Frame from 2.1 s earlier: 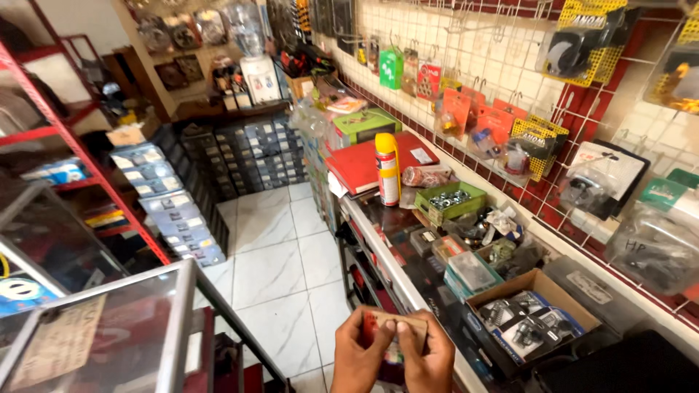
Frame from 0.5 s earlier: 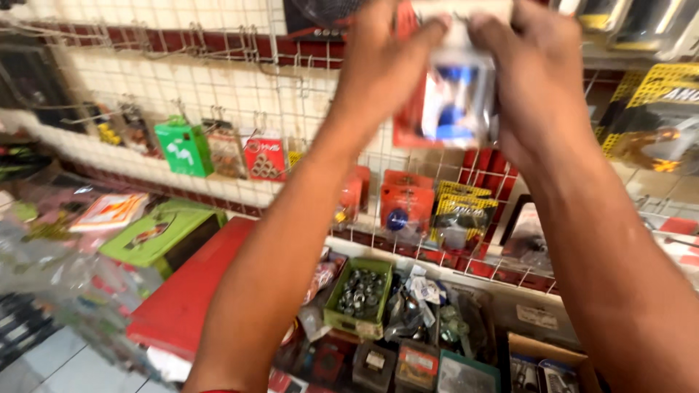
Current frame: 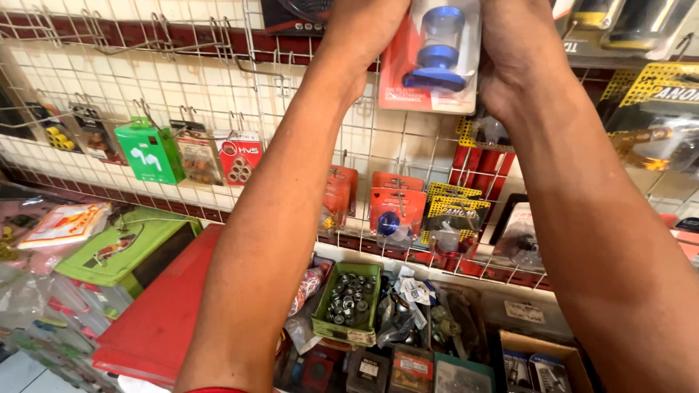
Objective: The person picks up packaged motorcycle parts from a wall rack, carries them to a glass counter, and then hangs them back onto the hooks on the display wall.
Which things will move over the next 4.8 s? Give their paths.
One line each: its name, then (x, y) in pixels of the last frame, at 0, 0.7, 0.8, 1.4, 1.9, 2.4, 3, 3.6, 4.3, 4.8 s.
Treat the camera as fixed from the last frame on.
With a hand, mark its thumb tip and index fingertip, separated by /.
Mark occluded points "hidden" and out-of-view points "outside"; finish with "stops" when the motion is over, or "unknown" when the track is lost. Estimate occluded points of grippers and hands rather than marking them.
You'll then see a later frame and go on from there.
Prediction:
blue spool part in red-white blister pack: (433, 42) (419, 87) (420, 87) (431, 79) (426, 81) (412, 90) (424, 123) hidden hidden hidden
left hand: outside/(411, 12) (413, 57)/(403, 60) (416, 57)/(404, 61) (423, 61)/(425, 37) (427, 60)/(420, 52) (385, 124)/(398, 83) (346, 284)/(340, 249) outside unknown
right hand: outside (412, 133)/(422, 75) (414, 141)/(419, 83) (415, 130)/(408, 81) (422, 132)/(417, 85) (424, 139)/(414, 78) (373, 289)/(362, 226) outside unknown

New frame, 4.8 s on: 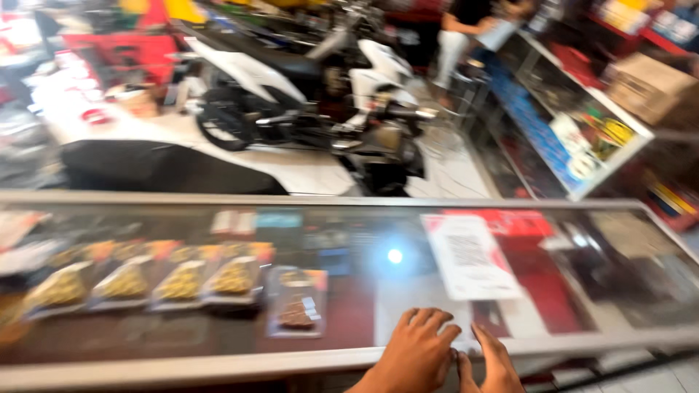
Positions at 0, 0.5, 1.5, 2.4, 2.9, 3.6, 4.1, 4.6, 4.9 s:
left hand: (447, 355)/(454, 333) (267, 364)/(265, 336) outside outside outside outside outside outside outside
right hand: (462, 353)/(475, 322) (308, 344)/(311, 311) outside outside outside outside outside outside outside

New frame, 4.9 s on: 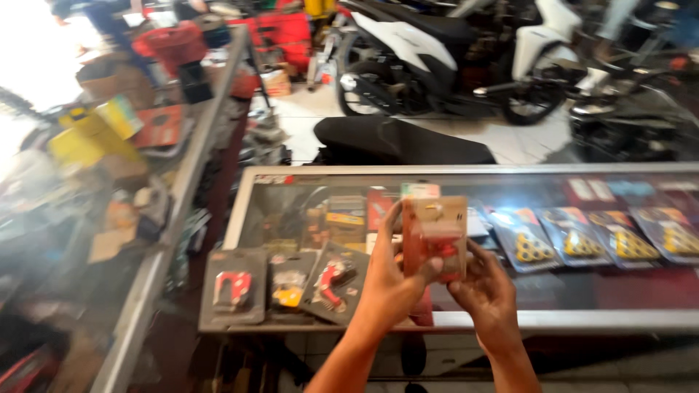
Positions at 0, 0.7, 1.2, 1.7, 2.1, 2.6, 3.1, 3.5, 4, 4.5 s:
red spool part in orange-beige blister pack: (436, 238) (656, 325) outside outside outside outside outside outside outside outside
left hand: (439, 264)/(401, 201) (666, 351)/(627, 290) outside outside outside outside outside outside outside outside
right hand: (450, 283)/(461, 237) (673, 377)/(687, 334) outside outside outside outside outside outside outside unknown

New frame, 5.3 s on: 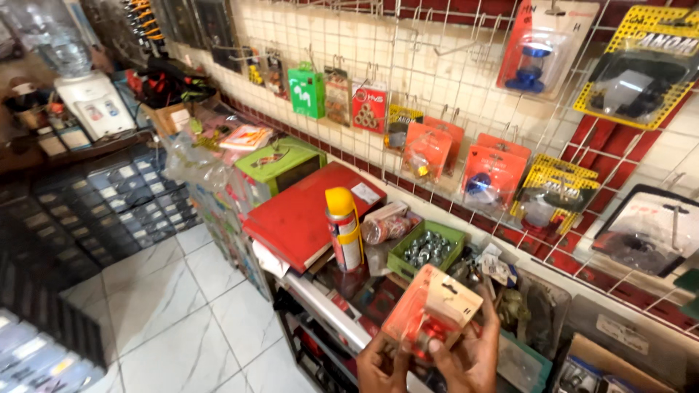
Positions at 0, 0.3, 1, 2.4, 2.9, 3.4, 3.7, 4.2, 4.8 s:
red spool part in orange-beige blister pack: (433, 314) (444, 294) (529, 74) (535, 54) (539, 56) (545, 47) (538, 49) (519, 64) (519, 64)
left hand: (407, 338)/(411, 330) (420, 315)/(422, 307) (490, 40)/(494, 0) outside (545, 8)/outside (544, 11)/outside (503, 56)/outside (440, 202)/(465, 154) (364, 314)/(362, 276)
right hand: (435, 337)/(484, 289) (441, 310)/(492, 267) (510, 99)/(607, 28) (528, 51)/outside (525, 77)/(588, 25) (506, 93)/(528, 34) (502, 103)/(529, 44) (459, 213)/(477, 167) (373, 318)/(373, 282)

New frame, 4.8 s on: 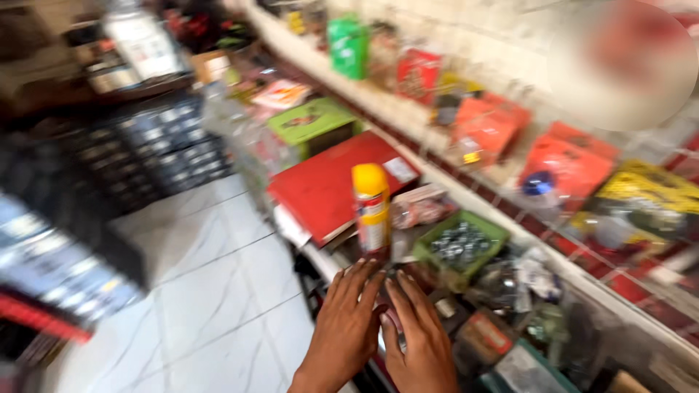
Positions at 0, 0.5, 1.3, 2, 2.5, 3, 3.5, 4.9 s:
left hand: (376, 312)/(380, 272) outside outside outside unknown
right hand: (385, 319)/(391, 280) outside/(253, 378) outside outside unknown

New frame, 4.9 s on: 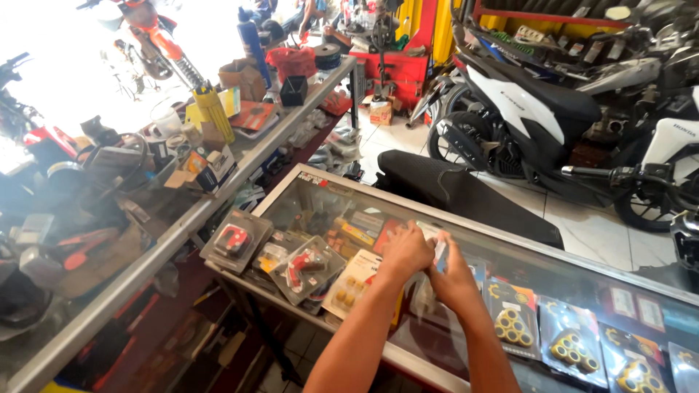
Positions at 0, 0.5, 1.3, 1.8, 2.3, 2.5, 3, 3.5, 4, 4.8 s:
gold part in green-white-orange blister pack: (430, 245) (424, 240) (441, 265) (474, 346) outside outside outside outside hidden hidden
left hand: (435, 242)/(410, 227) (430, 242)/(404, 225) (424, 283)/(414, 243) (453, 316)/(465, 319) outside outside outside unknown
right hand: (424, 258)/(446, 235) (417, 262)/(431, 236) (434, 300)/(477, 267) (453, 370)/(509, 351) outside outside outside unknown

